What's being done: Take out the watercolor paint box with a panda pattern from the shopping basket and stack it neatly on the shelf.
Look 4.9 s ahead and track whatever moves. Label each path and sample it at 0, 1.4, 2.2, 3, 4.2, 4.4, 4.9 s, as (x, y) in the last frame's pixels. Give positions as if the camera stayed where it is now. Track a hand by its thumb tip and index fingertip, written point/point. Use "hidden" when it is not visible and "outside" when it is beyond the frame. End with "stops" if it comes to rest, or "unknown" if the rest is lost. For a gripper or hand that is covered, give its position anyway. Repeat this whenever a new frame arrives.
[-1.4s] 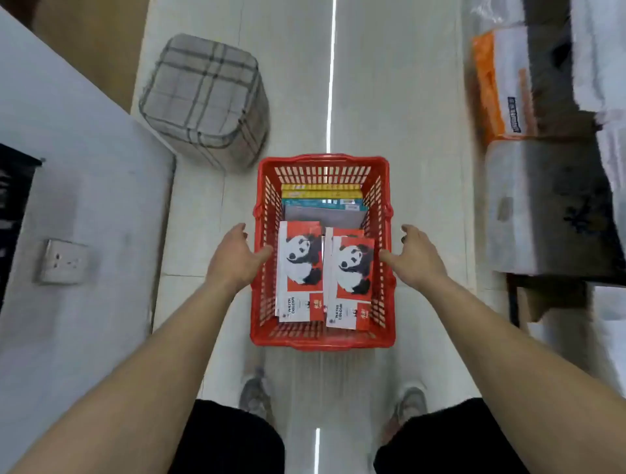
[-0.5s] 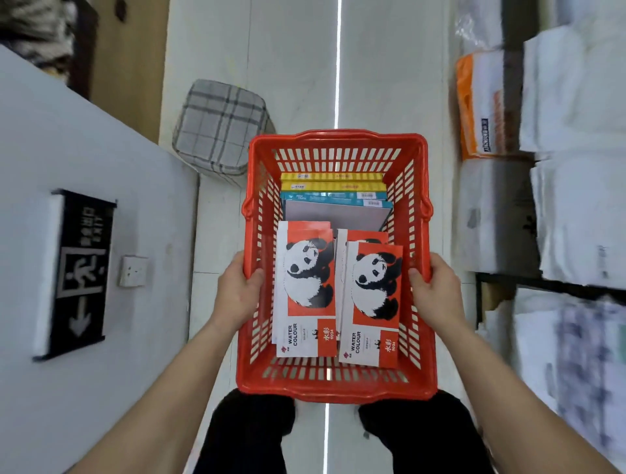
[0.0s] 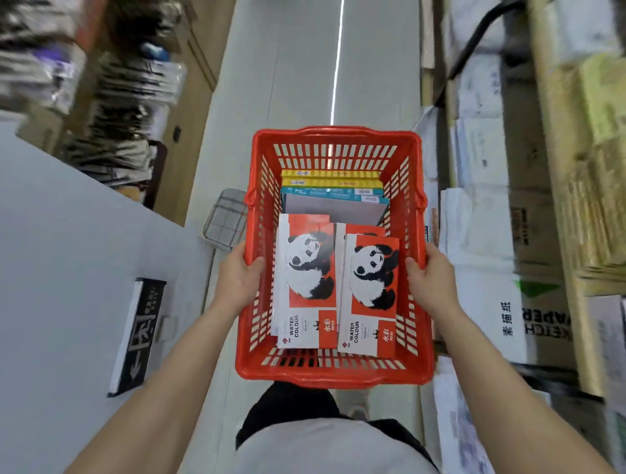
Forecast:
red plastic shopping basket: (335, 256) outside outside outside stops
stack of panda watercolor boxes: (306, 281) (306, 281) (306, 281) (306, 281) outside outside outside
stack of panda watercolor boxes: (368, 293) (368, 293) (368, 293) (368, 293) outside outside outside
left hand: (260, 257)/(261, 245) outside outside outside outside outside outside
right hand: (411, 259)/(408, 245) outside outside outside outside outside outside

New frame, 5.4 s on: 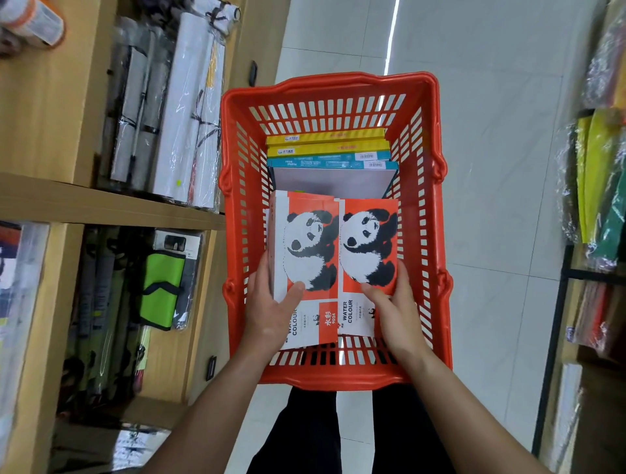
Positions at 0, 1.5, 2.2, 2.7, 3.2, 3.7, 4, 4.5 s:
stack of panda watercolor boxes: (368, 266) (337, 307) hidden hidden hidden hidden hidden hidden
right hand: (361, 281)/(386, 254) outside/(396, 297) unknown

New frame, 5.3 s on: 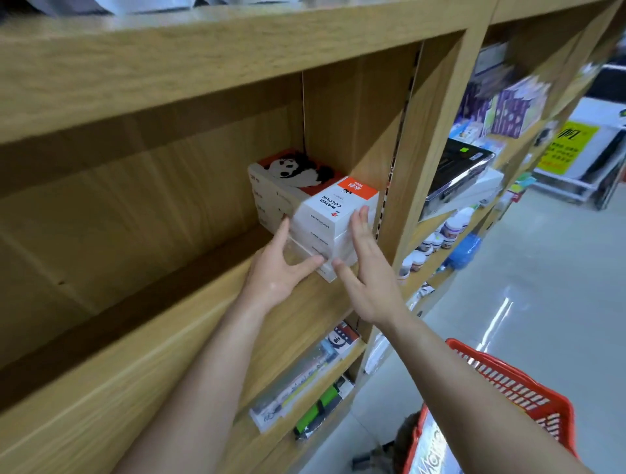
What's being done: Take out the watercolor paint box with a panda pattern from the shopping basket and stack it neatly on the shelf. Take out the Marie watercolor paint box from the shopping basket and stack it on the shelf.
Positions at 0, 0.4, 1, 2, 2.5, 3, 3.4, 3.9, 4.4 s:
stack of panda watercolor boxes: (311, 237) (326, 242) stops
stack of Marie's watercolor boxes: (432, 452) (432, 452) (432, 452) (443, 453) (441, 454) (442, 456) (444, 455) (449, 451) (475, 445)
left hand: (325, 257)/(299, 214) (415, 381)/(408, 357) (435, 428)/(417, 398) (427, 413)/(427, 400) (427, 412)/(426, 400) (427, 413)/(428, 402) (425, 414)/(428, 404) (426, 414)/(429, 404) (438, 413)/(428, 403)
right hand: (334, 251)/(358, 207) (456, 355)/(464, 336) (471, 454)/(480, 442) (449, 422)/(447, 423) (443, 423)/(441, 421) (447, 429)/(441, 419) (448, 433)/(443, 416) (450, 441)/(463, 423) (475, 439)/(490, 426)

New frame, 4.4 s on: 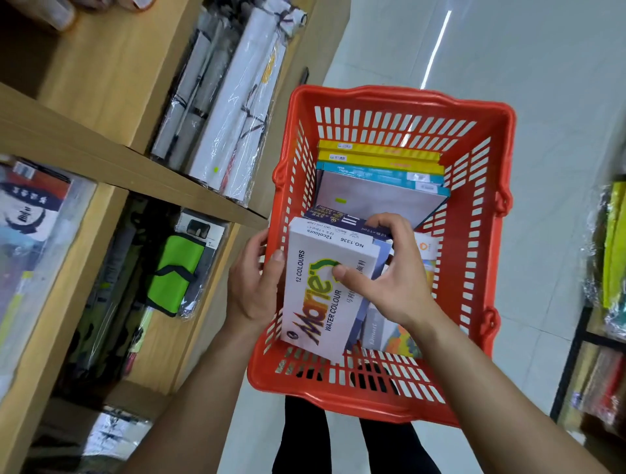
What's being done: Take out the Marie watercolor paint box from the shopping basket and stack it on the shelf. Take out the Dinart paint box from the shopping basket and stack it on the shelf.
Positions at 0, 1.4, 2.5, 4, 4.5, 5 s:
stack of colorful Dinart paint boxes: (396, 318) (396, 318) (396, 318) (396, 318) (396, 318) (394, 291)

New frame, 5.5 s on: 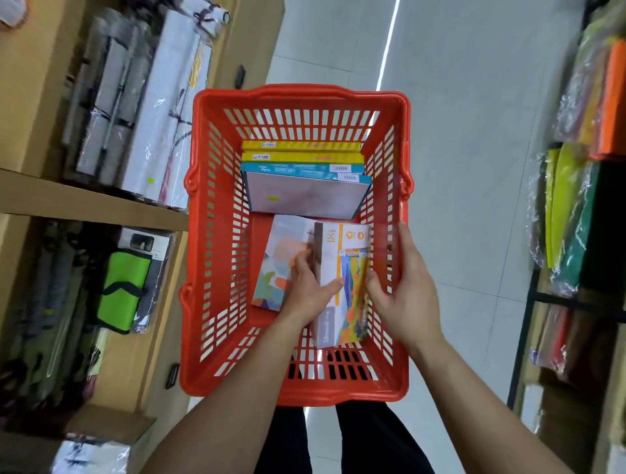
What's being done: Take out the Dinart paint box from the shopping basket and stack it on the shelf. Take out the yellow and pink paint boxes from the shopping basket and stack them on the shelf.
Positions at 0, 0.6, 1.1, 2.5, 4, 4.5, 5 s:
stack of colorful Dinart paint boxes: (341, 283) (230, 362) hidden hidden hidden hidden hidden
stack of yellow-pink and teal paint boxes: (304, 163) (304, 163) (304, 163) (304, 163) (304, 163) (286, 165) (287, 206)
left hand: (341, 278)/(311, 252) (181, 398)/(157, 331) unknown
right hand: (372, 272)/(404, 222) (233, 379)/(253, 277) unknown

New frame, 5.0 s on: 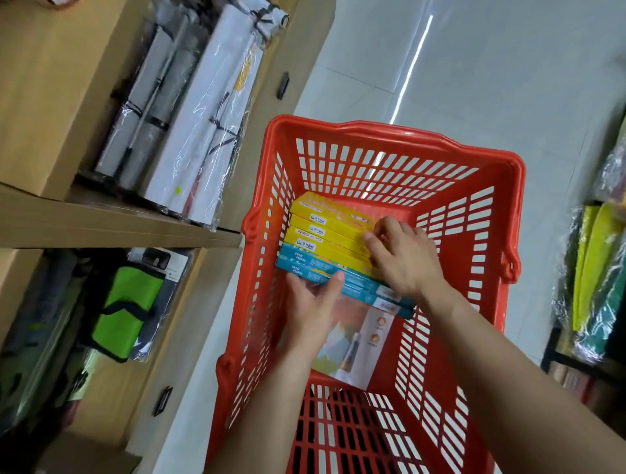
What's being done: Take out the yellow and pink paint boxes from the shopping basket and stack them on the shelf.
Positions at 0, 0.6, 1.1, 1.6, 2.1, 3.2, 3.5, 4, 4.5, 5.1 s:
stack of yellow-pink and teal paint boxes: (342, 254) (347, 256) (344, 259) (341, 270) (346, 290) (358, 339) (391, 371) hidden hidden hidden
left hand: (343, 273)/(316, 262) (348, 269)/(306, 261) (352, 270)/(280, 287) (346, 264)/(285, 284) (345, 288)/(289, 282) (341, 330)/(289, 286) (370, 367)/(298, 285) unknown
right hand: (366, 233)/(376, 239) (358, 223)/(367, 210) (342, 237)/(372, 224) (348, 254)/(370, 242) (346, 270)/(366, 250) (358, 324)/(375, 305) (397, 372)/(396, 303) unknown

